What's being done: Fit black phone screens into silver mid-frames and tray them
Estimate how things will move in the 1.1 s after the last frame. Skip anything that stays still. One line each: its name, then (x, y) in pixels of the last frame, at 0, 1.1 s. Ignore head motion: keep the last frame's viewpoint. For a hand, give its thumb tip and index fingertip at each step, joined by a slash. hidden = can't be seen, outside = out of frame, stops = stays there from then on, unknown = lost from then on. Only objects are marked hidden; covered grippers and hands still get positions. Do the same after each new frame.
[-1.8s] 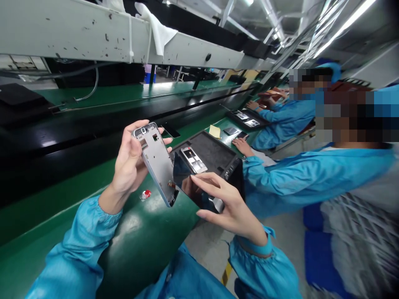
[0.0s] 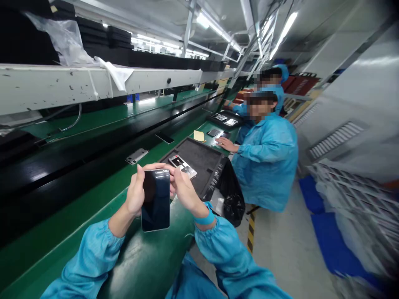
silver phone mid-frame: (155, 201) (136, 187)
black phone screen: (156, 199) (136, 185)
left hand: (142, 162)/(164, 169) (102, 151)/(121, 151)
right hand: (172, 169)/(153, 169) (158, 199)/(161, 218)

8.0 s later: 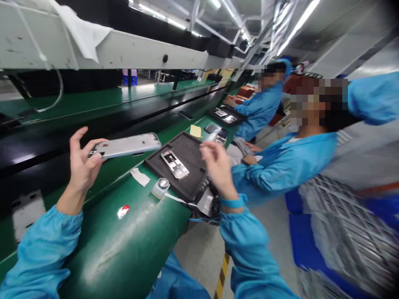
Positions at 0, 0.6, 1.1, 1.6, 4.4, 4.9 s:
silver phone mid-frame: (125, 146) (90, 188) (79, 204) (113, 214) (91, 218) (100, 188)
black phone screen: (175, 164) (170, 164) (176, 161) (158, 175) (181, 188) (140, 201)
left hand: (103, 158)/(86, 132) (44, 150)/(89, 137) (33, 158)/(87, 146) (85, 165)/(140, 160) (71, 165)/(119, 165) (63, 158)/(94, 144)
right hand: (198, 153)/(200, 147) (172, 175)/(180, 168) (174, 165)/(183, 169) (164, 182)/(163, 188) (185, 215)/(165, 199) (148, 229)/(141, 193)

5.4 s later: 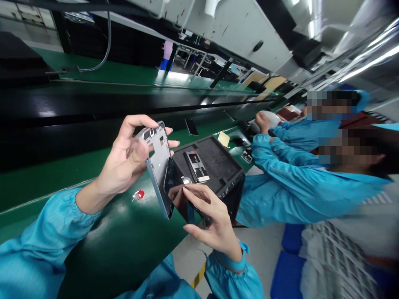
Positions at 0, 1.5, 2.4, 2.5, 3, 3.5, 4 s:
silver phone mid-frame: (159, 169) (166, 198) (152, 178) (149, 173) (145, 170) (148, 183) (149, 162)
black phone screen: (178, 191) (164, 195) (151, 176) (149, 171) (145, 168) (148, 181) (144, 160)
left hand: (152, 138)/(154, 129) (163, 141)/(184, 159) (132, 115)/(156, 131) (117, 111)/(152, 126) (135, 115)/(141, 119) (162, 154)/(155, 137) (110, 106)/(143, 112)
right hand: (183, 225)/(183, 189) (197, 170)/(172, 170) (174, 189)/(159, 208) (172, 197)/(159, 220) (156, 202)/(155, 219) (135, 225)/(132, 227) (175, 186)/(154, 208)

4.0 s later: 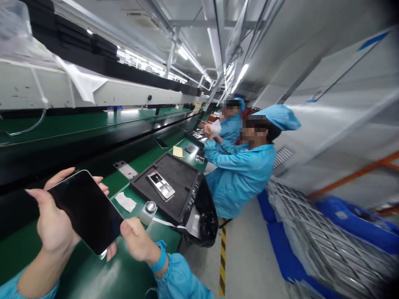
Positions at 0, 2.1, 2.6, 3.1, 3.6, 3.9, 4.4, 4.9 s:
black phone screen: (87, 212) (130, 163) stops
silver phone mid-frame: (126, 170) (141, 149) (118, 156) (38, 236) (66, 297) (95, 271) (122, 242) (37, 233)
black phone screen: (161, 185) (162, 184) (163, 183) (171, 183) (100, 201) (102, 217) (97, 223) (15, 179)
left hand: (25, 181)/(70, 171) (136, 152)/(131, 146) (106, 143)/(107, 146) outside/(59, 186) (18, 236)/(106, 199) (73, 264)/(118, 203) (125, 278)/(128, 213) outside/(41, 174)
right hand: (119, 225)/(113, 259) (163, 195)/(168, 184) (165, 190)/(172, 185) (178, 180)/(176, 190) (121, 236)/(116, 225) (127, 226)/(120, 191) (129, 199)/(127, 198) (117, 233)/(125, 238)

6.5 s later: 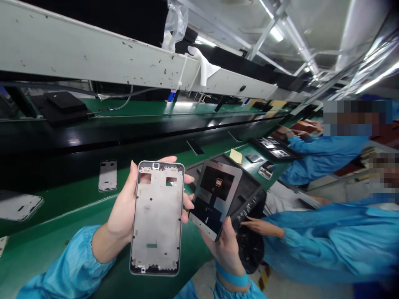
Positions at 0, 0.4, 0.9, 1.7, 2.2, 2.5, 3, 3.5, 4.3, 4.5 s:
silver phone mid-frame: (157, 218) (157, 231) (156, 231) (155, 193) (168, 191) (160, 186) (167, 194) (164, 191) (177, 226) (181, 229)
black phone screen: (216, 197) (210, 199) (215, 203) (201, 212) (192, 193) (190, 195) (170, 184) (162, 182) (178, 225) (181, 228)
left hand: (137, 159)/(178, 158) (136, 162)/(183, 166) (132, 161)/(173, 160) (127, 152)/(150, 145) (155, 174)/(161, 155) (149, 169)/(151, 150) (169, 174)/(164, 158) (161, 169)/(161, 154) (184, 181)/(196, 187) (187, 183)/(197, 190)
right hand: (225, 214)/(197, 201) (210, 224)/(199, 196) (215, 236)/(202, 201) (204, 252)/(200, 210) (192, 236)/(190, 190) (191, 239)/(187, 193) (168, 223)/(174, 177) (147, 214)/(161, 174) (205, 188)/(181, 202) (201, 190)/(186, 205)

